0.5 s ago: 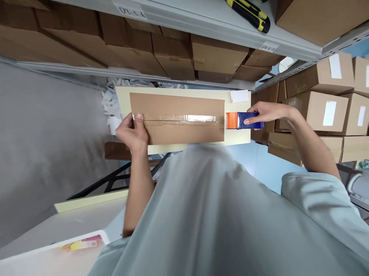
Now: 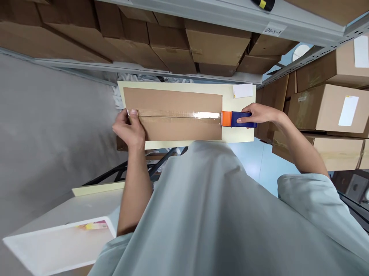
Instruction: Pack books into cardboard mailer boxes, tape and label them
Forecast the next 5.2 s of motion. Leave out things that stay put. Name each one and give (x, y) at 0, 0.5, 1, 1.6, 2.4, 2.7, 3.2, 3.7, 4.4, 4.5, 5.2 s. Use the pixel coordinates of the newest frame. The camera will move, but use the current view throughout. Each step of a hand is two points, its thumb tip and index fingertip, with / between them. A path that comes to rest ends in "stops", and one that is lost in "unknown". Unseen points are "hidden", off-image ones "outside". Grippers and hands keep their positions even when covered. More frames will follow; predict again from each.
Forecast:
blue and orange tape dispenser: (238, 119) (232, 120) (228, 120) (228, 119) (228, 120) (229, 122) (235, 126) (242, 127) (238, 122) (235, 122) (242, 110)
left hand: (133, 112)/(134, 109) (132, 112)/(132, 109) (132, 112)/(131, 109) (132, 112)/(131, 110) (132, 113)/(131, 110) (133, 112)/(131, 110) (133, 112)/(130, 109) (136, 111)/(124, 105) (223, 113)/(224, 99) (223, 113)/(224, 99) (212, 113)/(212, 99)
right hand: (236, 124)/(247, 123) (235, 122)/(236, 122) (230, 129)/(227, 118) (226, 127)/(227, 118) (224, 125)/(224, 118) (227, 127)/(224, 120) (235, 134)/(234, 127) (243, 139)/(243, 133) (237, 131)/(245, 123) (234, 129)/(244, 122) (243, 123)/(246, 119)

